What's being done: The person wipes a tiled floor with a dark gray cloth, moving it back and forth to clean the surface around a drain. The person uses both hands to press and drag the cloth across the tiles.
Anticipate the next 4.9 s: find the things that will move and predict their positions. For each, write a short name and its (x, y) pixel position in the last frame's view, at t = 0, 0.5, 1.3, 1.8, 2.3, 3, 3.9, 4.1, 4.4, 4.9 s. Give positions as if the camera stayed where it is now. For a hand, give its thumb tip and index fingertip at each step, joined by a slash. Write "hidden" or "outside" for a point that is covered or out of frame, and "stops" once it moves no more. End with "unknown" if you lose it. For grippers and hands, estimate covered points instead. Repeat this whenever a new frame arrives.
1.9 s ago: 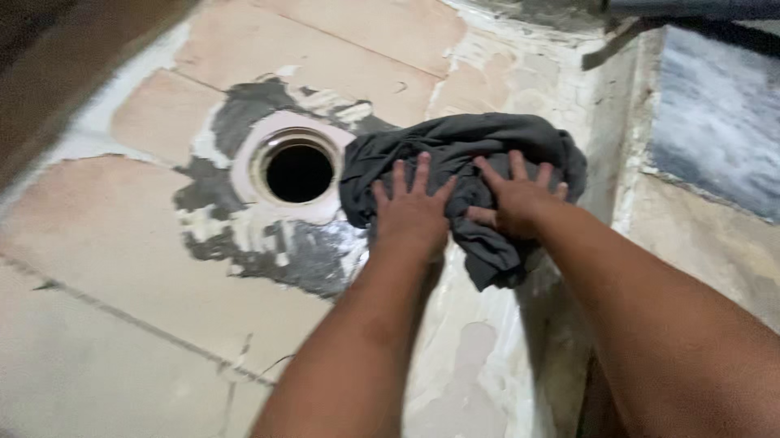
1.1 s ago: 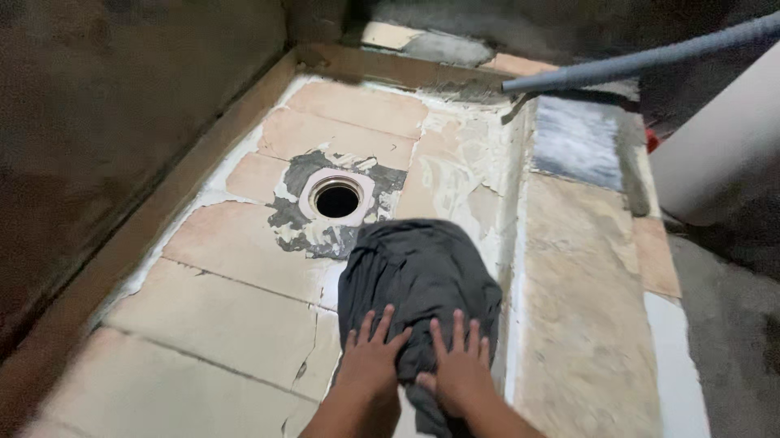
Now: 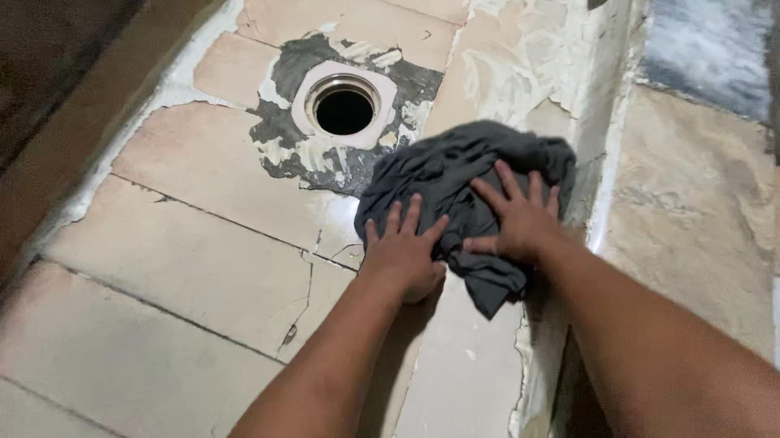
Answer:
dark gray cloth: (463, 195) (466, 194) outside (406, 435) outside (414, 423) (419, 402) (414, 410) outside outside
left hand: (443, 270)/(444, 216) (446, 267)/(444, 224) outside/(402, 419) outside/(402, 389) outside/(399, 385) outside/(398, 379) outside/(400, 371) outside/(401, 374) outside/(406, 396) outside
right hand: (465, 250)/(475, 180) (464, 258)/(484, 192) outside (425, 403)/(483, 341) (433, 430)/(503, 380) (458, 357)/(523, 300) (468, 286)/(527, 237) (468, 329)/(525, 271) outside/(503, 403) outside

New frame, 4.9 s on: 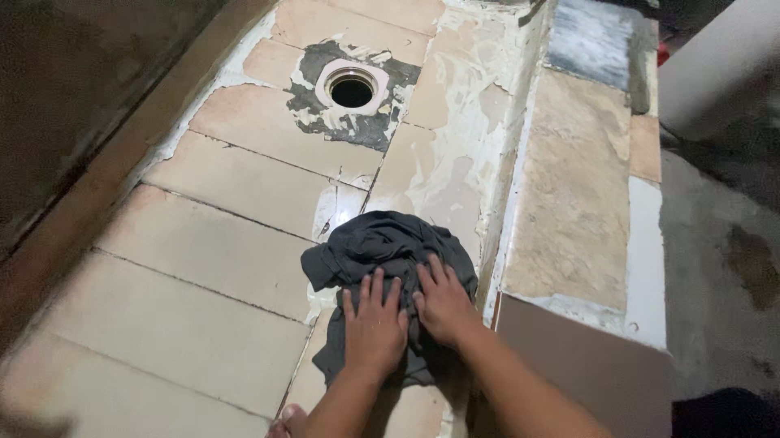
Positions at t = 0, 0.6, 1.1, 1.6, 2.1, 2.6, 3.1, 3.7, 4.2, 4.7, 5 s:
dark gray cloth: (394, 290) (395, 211) (396, 178) (397, 272) (387, 295) (364, 195) (355, 164) (224, 207) (222, 210) (320, 163) (402, 153)
left hand: (405, 313)/(396, 278) (406, 223)/(397, 191) (403, 189)/(395, 160) (400, 302)/(389, 259) (390, 330)/(384, 287) (367, 209)/(362, 177) (356, 174)/(353, 146) (197, 220)/(175, 189) (195, 225)/(163, 200) (354, 202)/(317, 166) (427, 187)/(406, 155)
right hand: (414, 292)/(424, 264) (404, 201)/(423, 175) (403, 177)/(420, 153) (410, 294)/(429, 254) (393, 316)/(416, 270) (367, 201)/(382, 170) (359, 171)/(376, 146) (260, 256)/(255, 216) (267, 236)/(254, 213) (394, 169)/(370, 145) (464, 167)/(451, 144)

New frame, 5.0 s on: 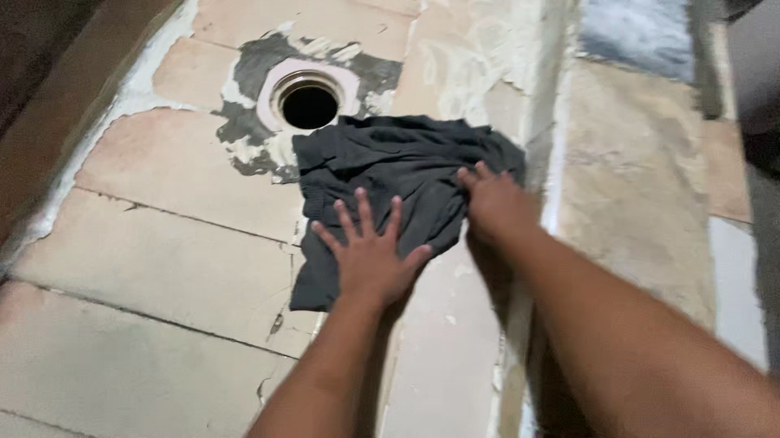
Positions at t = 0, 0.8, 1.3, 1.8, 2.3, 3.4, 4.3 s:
dark gray cloth: (392, 192) (418, 359) outside outside (417, 345) (399, 170) (432, 361)
left hand: (430, 250)/(396, 198) (398, 431)/(393, 381) outside (372, 343)/(358, 266) outside/(407, 381) (426, 242)/(405, 196) outside/(416, 401)
right hand: (482, 203)/(462, 169) (489, 410)/(484, 386) outside outside (446, 400)/(462, 327) (420, 205)/(437, 157) outside/(485, 359)

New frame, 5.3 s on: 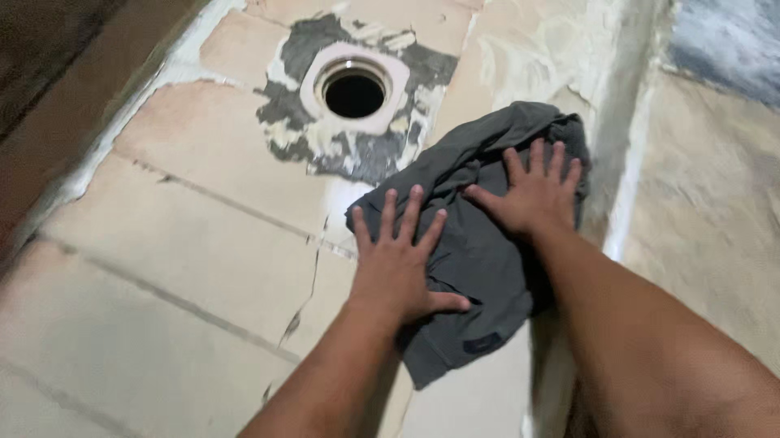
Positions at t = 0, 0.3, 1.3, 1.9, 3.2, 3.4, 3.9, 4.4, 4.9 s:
dark gray cloth: (473, 231) (493, 152) (499, 181) (463, 321) (434, 288) (414, 274) (444, 292) (422, 298) (431, 302)
left hand: (467, 312)/(439, 210) (507, 212)/(470, 130) (502, 242)/(474, 168) (451, 408)/(435, 303) (458, 381)/(422, 302) (433, 340)/(396, 292) (437, 354)/(405, 289) (434, 366)/(390, 299) (433, 361)/(392, 302)
right hand: (466, 190)/(510, 145) (494, 120)/(530, 82) (500, 164)/(530, 133) (481, 336)/(511, 297) (388, 204)/(412, 160) (309, 225)/(321, 181) (471, 219)/(507, 189) (394, 214)/(421, 178) (431, 238)/(460, 206)

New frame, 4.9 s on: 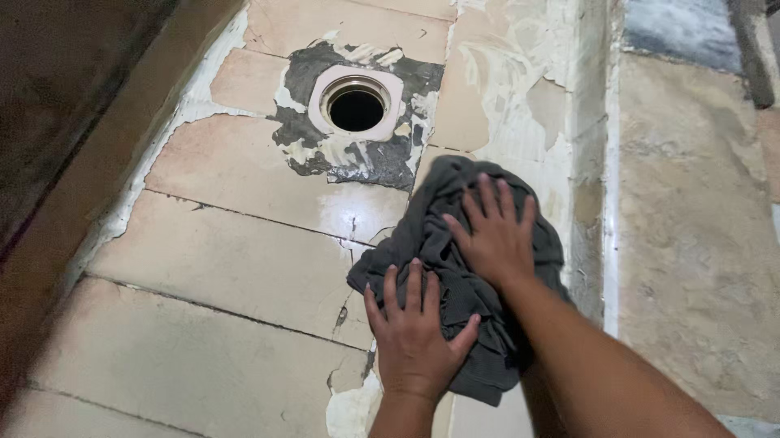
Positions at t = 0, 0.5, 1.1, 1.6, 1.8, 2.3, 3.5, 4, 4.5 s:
dark gray cloth: (461, 274) (470, 344) (459, 247) (461, 261) (483, 373) outside (486, 318) (480, 312) outside
left hand: (475, 319)/(429, 276) (500, 355)/(457, 290) (460, 217)/(436, 177) (463, 247)/(443, 204) (488, 363)/(465, 306) outside (482, 317)/(466, 267) (481, 320)/(462, 267) outside/(451, 419)
right hand: (449, 220)/(468, 189) (471, 317)/(498, 303) (450, 207)/(476, 193) (457, 237)/(482, 222) (480, 341)/(510, 320) outside/(531, 437) (476, 294)/(491, 245) (483, 303)/(496, 262) outside

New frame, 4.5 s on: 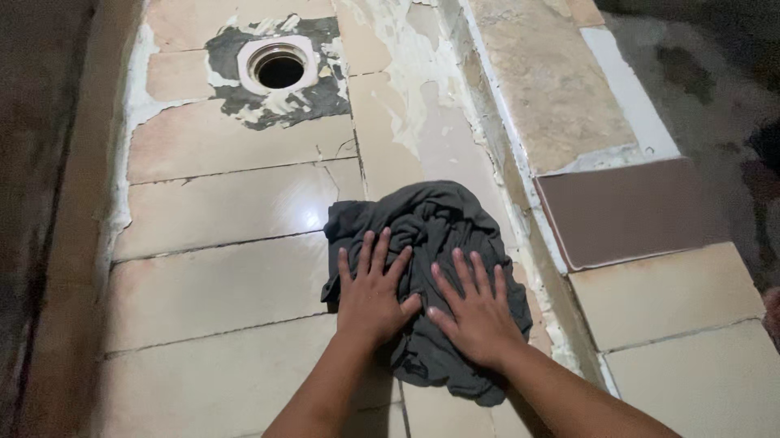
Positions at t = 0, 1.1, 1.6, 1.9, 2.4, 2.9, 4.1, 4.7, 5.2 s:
dark gray cloth: (427, 282) (401, 180) (405, 230) (403, 245) (397, 197) (397, 203) (261, 227) (234, 288) (433, 262)
left hand: (418, 298)/(407, 245) (393, 180)/(379, 149) (393, 239)/(377, 199) (395, 247)/(378, 206) (391, 197)/(377, 165) (389, 207)/(373, 175) (245, 226)/(220, 189) (219, 307)/(168, 293) (438, 272)/(408, 226)
right hand: (430, 311)/(435, 263) (401, 189)/(399, 155) (407, 253)/(409, 217) (406, 265)/(409, 228) (400, 207)/(394, 175) (398, 215)/(398, 182) (266, 264)/(267, 219) (264, 322)/(249, 286) (453, 300)/(456, 260)

